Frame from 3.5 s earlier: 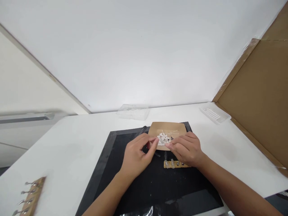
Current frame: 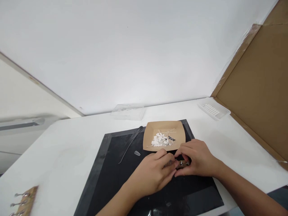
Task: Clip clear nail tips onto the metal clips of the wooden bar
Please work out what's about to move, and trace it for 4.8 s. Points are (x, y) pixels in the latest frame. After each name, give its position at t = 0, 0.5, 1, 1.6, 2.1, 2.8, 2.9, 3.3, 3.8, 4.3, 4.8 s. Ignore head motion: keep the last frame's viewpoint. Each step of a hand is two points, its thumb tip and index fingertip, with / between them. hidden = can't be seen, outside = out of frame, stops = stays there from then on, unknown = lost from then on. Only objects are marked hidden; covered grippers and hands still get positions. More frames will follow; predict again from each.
clear nail tip: (137, 153) (137, 153) (137, 153) hidden hidden hidden (139, 155) (138, 155) (154, 147) (157, 148) (159, 145)
left hand: (176, 171)/(179, 166) (178, 169)/(177, 166) (178, 168)/(178, 167) (150, 151)/(147, 160) (146, 153)/(143, 156) (139, 157)/(143, 152) (140, 157)/(143, 153) (139, 155)/(139, 159) (152, 147)/(155, 148) (157, 147)/(155, 152) (159, 144)/(159, 148)
right hand: (174, 176)/(178, 157) (188, 160)/(185, 142) (187, 157)/(184, 141) (185, 155)/(183, 146) (185, 153)/(185, 152) (184, 152)/(186, 154) (184, 152)/(186, 154) (184, 153)/(185, 155) (177, 149)/(177, 151) (157, 149)/(158, 147) (160, 148)/(162, 147)

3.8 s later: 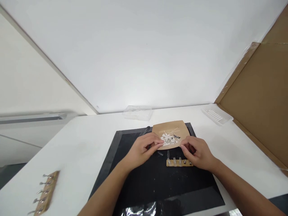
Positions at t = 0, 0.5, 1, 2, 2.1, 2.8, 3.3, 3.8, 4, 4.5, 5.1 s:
clear nail tip: (162, 143) (165, 144) (167, 141) (166, 143) (166, 143) (173, 134) (177, 128) (176, 130) (177, 130) (174, 130) (172, 129)
curved black nail file: (144, 132) (144, 132) (144, 132) (144, 132) (144, 132) (143, 134) (142, 135) (140, 136) (137, 131) (165, 135) (165, 135)
left hand: (160, 143)/(163, 144) (165, 143)/(162, 148) (167, 141)/(166, 145) (165, 144)/(168, 142) (165, 144)/(168, 142) (156, 135)/(158, 134) (142, 137)/(137, 143) (139, 138)/(136, 142) (137, 132)/(135, 134) (161, 138)/(166, 133) (163, 138)/(165, 134)
right hand: (182, 148)/(182, 149) (165, 144)/(165, 144) (167, 144)/(169, 144) (166, 147)/(167, 146) (166, 146)/(167, 145) (173, 136)/(172, 138) (177, 130)/(177, 133) (178, 132)/(179, 136) (178, 132)/(179, 136) (175, 133)/(176, 137) (173, 130)/(174, 137)

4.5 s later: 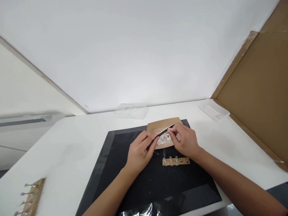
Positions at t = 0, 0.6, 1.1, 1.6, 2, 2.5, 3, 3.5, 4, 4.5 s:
clear nail tip: (168, 129) (167, 128) (163, 132) (164, 130) (166, 126) (164, 128) (166, 128) (164, 133) (166, 131) (162, 132)
curved black nail file: (160, 134) (159, 134) (158, 134) (157, 134) (157, 133) (156, 133) (156, 133) (154, 133) (156, 136) (156, 135)
right hand: (170, 131)/(171, 135) (168, 128)/(170, 135) (165, 130)/(168, 136) (165, 130)/(168, 136) (165, 128)/(169, 135) (165, 129)/(168, 135) (167, 129)/(169, 133) (166, 133)/(167, 138) (167, 131)/(168, 138) (164, 129)/(167, 136)

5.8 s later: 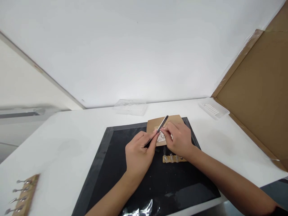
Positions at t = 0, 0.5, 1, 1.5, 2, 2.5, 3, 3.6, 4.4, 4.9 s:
clear nail tip: (162, 129) (163, 125) (165, 123) (162, 127) (160, 130) (161, 131) (166, 131) (166, 141) (169, 145) (174, 148)
curved black nail file: (157, 131) (157, 131) (157, 131) (158, 130) (158, 131) (155, 129) (133, 131) (134, 139) stops
left hand: (157, 133)/(159, 132) (158, 134)/(159, 132) (157, 134)/(159, 132) (158, 134)/(160, 131) (158, 135)/(160, 132) (152, 131)/(153, 128) (135, 132)/(133, 130) (165, 141)/(166, 140) (169, 146)/(167, 146) (173, 151)/(171, 150)
right hand: (163, 127)/(167, 134) (164, 126)/(168, 133) (165, 126)/(168, 133) (164, 126)/(167, 134) (164, 126)/(167, 134) (163, 129)/(166, 136) (168, 132)/(172, 136) (168, 143)/(173, 149) (165, 152)/(169, 142) (170, 158)/(175, 145)

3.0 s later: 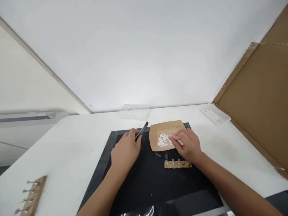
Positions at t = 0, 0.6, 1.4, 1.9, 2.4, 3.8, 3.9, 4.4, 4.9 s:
clear nail tip: (169, 136) (169, 146) (171, 150) (176, 153) (176, 158) outside outside hidden hidden
curved black nail file: (138, 136) (141, 143) stops
left hand: (139, 136)/(137, 135) (167, 146)/(169, 145) (171, 151)/(169, 151) (175, 155)/(173, 155) (175, 159)/(177, 161) (158, 143)/(160, 147) (158, 143)/(160, 147) (159, 143)/(160, 148) (159, 144)/(160, 149)
right hand: (170, 137)/(174, 142) (171, 148)/(175, 154) (167, 157)/(171, 147) (172, 162)/(177, 150) (171, 165)/(178, 158) (157, 215)/(163, 213) outside/(162, 212) outside outside

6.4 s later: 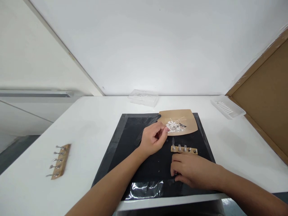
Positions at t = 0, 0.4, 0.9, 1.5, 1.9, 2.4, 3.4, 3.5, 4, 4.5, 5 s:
clear nail tip: hidden hidden hidden (187, 169) (180, 158) (183, 145) (179, 139) (179, 139) (180, 138) (176, 138) (177, 136)
left hand: (167, 128)/(168, 133) (167, 128)/(167, 133) (167, 128)/(167, 133) (166, 128)/(167, 133) (177, 147)/(180, 147) (183, 149)/(183, 148) (178, 143)/(180, 143) (178, 142)/(179, 143) (176, 141)/(177, 141) (177, 140)/(178, 140) (179, 136)/(177, 137)
right hand: (177, 179)/(174, 177) (180, 178)/(176, 177) (188, 183)/(182, 176) (189, 172)/(191, 173) (179, 168)/(188, 164) (182, 143)/(190, 146) (182, 141)/(178, 135) (182, 140)/(178, 138) (179, 141)/(179, 132) (179, 141)/(176, 137) (180, 140)/(176, 133)

